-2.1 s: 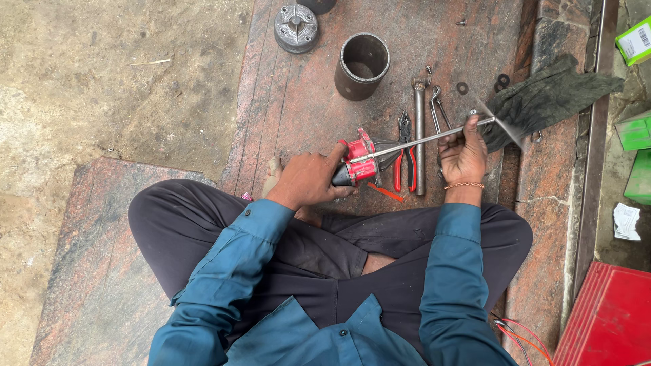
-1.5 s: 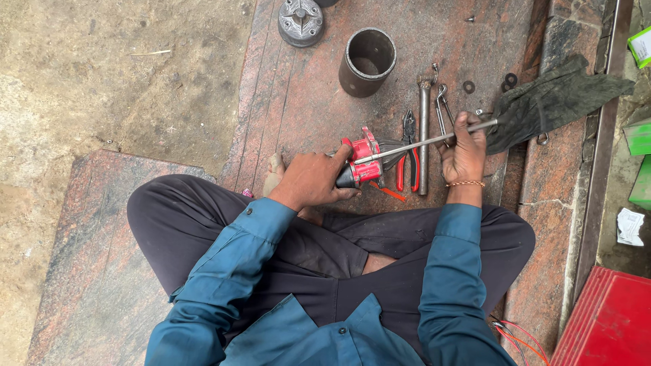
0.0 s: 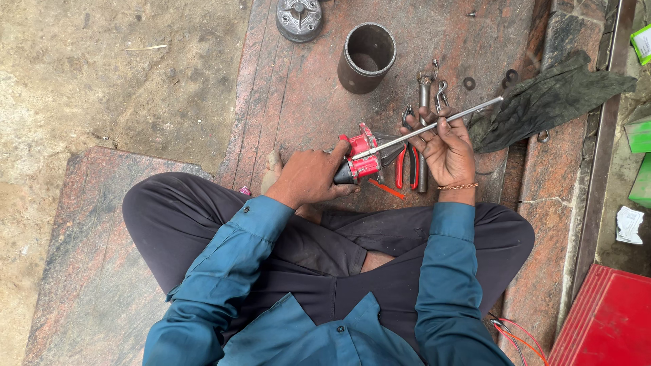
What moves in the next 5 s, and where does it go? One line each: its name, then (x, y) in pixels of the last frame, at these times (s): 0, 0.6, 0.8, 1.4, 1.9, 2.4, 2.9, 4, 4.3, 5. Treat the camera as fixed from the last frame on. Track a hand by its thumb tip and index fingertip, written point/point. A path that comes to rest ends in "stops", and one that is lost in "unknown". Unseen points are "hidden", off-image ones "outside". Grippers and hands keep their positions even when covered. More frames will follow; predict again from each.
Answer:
red and black starter motor assembly: (357, 159) (356, 157) (356, 158) (355, 155) (356, 156) (355, 155) (354, 154) (356, 145) (353, 137) (360, 127)
steel T-handle socket wrench: (431, 126) (430, 122) (429, 123) (424, 119) (430, 127) (427, 125) (428, 121) (458, 128) stops
left hand: (356, 191)/(345, 145) (356, 191)/(345, 146) (356, 191)/(344, 142) (356, 188)/(346, 146) (357, 189)/(344, 137) (355, 188)/(343, 144) (354, 189)/(344, 145) (356, 184)/(339, 146) (359, 177)/(343, 149) (358, 167)/(343, 143)
right hand: (443, 124)/(440, 115) (432, 123)/(433, 113) (427, 127)/(428, 116) (417, 124)/(424, 114) (419, 122)/(424, 116) (414, 124)/(416, 123) (416, 123)/(411, 118) (378, 136)/(375, 128) (367, 139)/(361, 133) (367, 129)/(369, 124)

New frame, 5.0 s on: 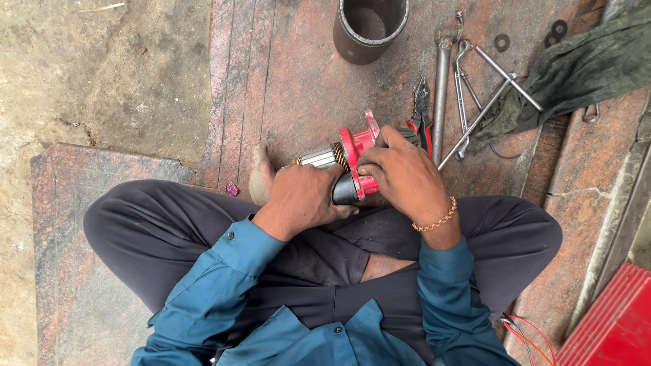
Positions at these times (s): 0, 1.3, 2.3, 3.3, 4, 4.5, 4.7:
red and black starter motor assembly: (355, 161) (317, 120) (311, 122) (308, 218) (301, 222) (313, 224) (323, 221)
left hand: (353, 216)/(334, 180) (309, 177)/(294, 160) (306, 175)/(292, 152) (310, 270)/(291, 240) (301, 278)/(282, 249) (308, 277)/(296, 237) (316, 271)/(308, 205)
right hand: (363, 170)/(367, 162) (326, 127)/(323, 116) (312, 130)/(322, 121) (321, 235)/(324, 219) (313, 240)/(311, 226) (448, 148)/(457, 139) (460, 139)/(473, 146)

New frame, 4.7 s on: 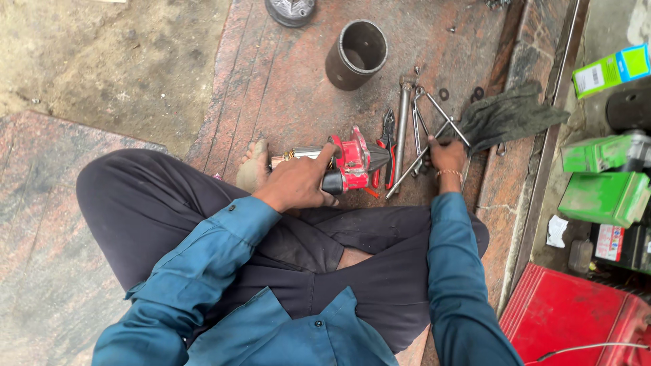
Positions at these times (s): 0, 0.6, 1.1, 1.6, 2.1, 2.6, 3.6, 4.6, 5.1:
red and black starter motor assembly: (344, 164) (361, 163) (357, 163) (357, 163) (357, 161) (355, 158) (354, 157) (352, 154) (347, 148)
steel T-handle socket wrench: (420, 157) (424, 151) (402, 158) (406, 153) (405, 153) (403, 155) (402, 149) (403, 139) (403, 131)
left hand: (334, 204)/(332, 152) (350, 205)/(355, 162) (347, 205)/(351, 159) (346, 201)/(350, 158) (344, 201)/(347, 149) (340, 197)/(341, 147) (341, 195)/(344, 147) (342, 190)/(347, 140) (337, 183)/(347, 140)
right hand: (428, 136)/(435, 144) (483, 138)/(480, 138) (449, 153)/(450, 151) (453, 151)/(452, 147) (453, 145)/(450, 141) (442, 140)/(438, 142) (430, 137)/(432, 139) (428, 130)/(429, 131) (417, 126)/(423, 125)

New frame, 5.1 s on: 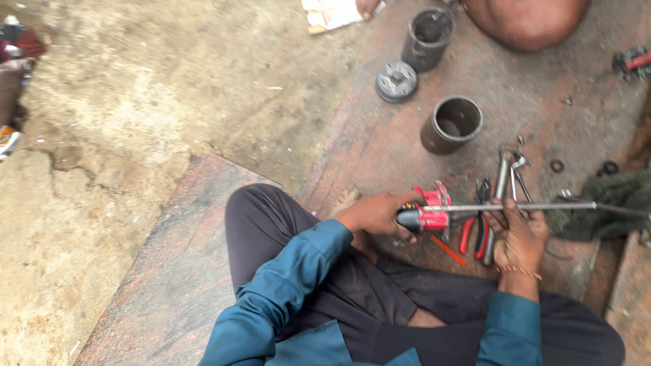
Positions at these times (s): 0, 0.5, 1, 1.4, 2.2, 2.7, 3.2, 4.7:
red and black starter motor assembly: (425, 212) (432, 217) (443, 224) (434, 222) (449, 214) (447, 217) (441, 217) (440, 223)
steel T-handle socket wrench: (511, 206) (521, 207) (515, 217) (514, 234) (528, 227) (525, 233) (526, 228) (523, 233)
left hand: (412, 243)/(427, 205) (414, 239)/(430, 203) (421, 243)/(440, 209) (405, 241)/(433, 208) (425, 225)/(447, 193) (422, 227)/(445, 196) (417, 228)/(439, 196) (415, 236)/(437, 203)
right hand: (510, 202)/(517, 201) (623, 236)/(590, 193) (615, 222)/(642, 217) (598, 235)/(612, 225) (618, 246)/(607, 259) outside/(590, 238) (609, 250)/(622, 226) (598, 272)/(614, 240)

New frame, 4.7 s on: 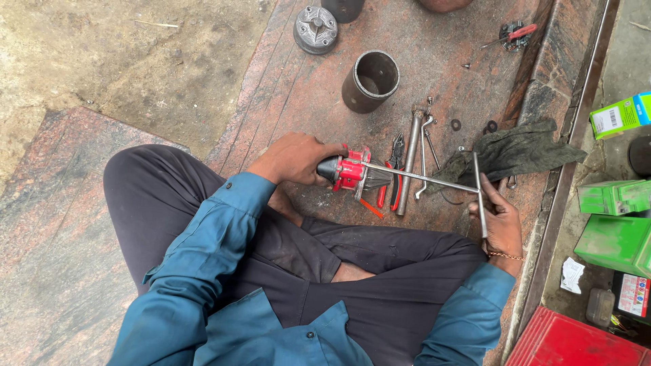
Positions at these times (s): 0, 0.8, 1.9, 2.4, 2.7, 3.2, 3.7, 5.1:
red and black starter motor assembly: (348, 171) (353, 168) (352, 179) (343, 161) stops
left hand: (325, 185)/(345, 150) (331, 182)/(349, 153) (332, 198)/(348, 168) (326, 178)/(336, 141) (330, 177)/(335, 139) (338, 175)/(331, 138) (337, 176)/(330, 139) (336, 180)/(330, 144)
right hand: (470, 204)/(482, 177) (489, 183)/(469, 192) (501, 178)/(483, 190) (504, 180)/(484, 194) (489, 168)/(470, 182) (498, 171)/(484, 177) (494, 174)/(478, 181) (464, 173)/(474, 163)

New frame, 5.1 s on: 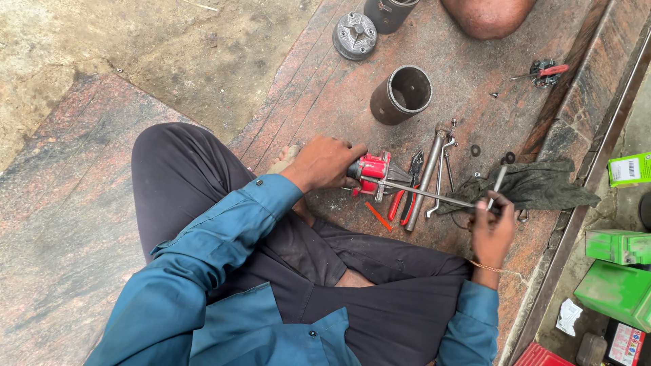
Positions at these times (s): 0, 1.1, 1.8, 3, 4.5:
red and black starter motor assembly: (369, 172) (368, 183) (364, 186) (365, 185) (355, 214)
steel T-handle socket wrench: (423, 193) (427, 207) (423, 208) (429, 203) (427, 222)
left hand: (357, 191)/(357, 155) (348, 187)/(359, 159) (345, 193)/(356, 164) (342, 194)/(363, 168) (330, 213)/(351, 192)
right hand: (482, 204)/(493, 195) (496, 214)/(491, 234) (480, 212)/(483, 231) (506, 207)/(489, 213) (505, 233)/(487, 252)

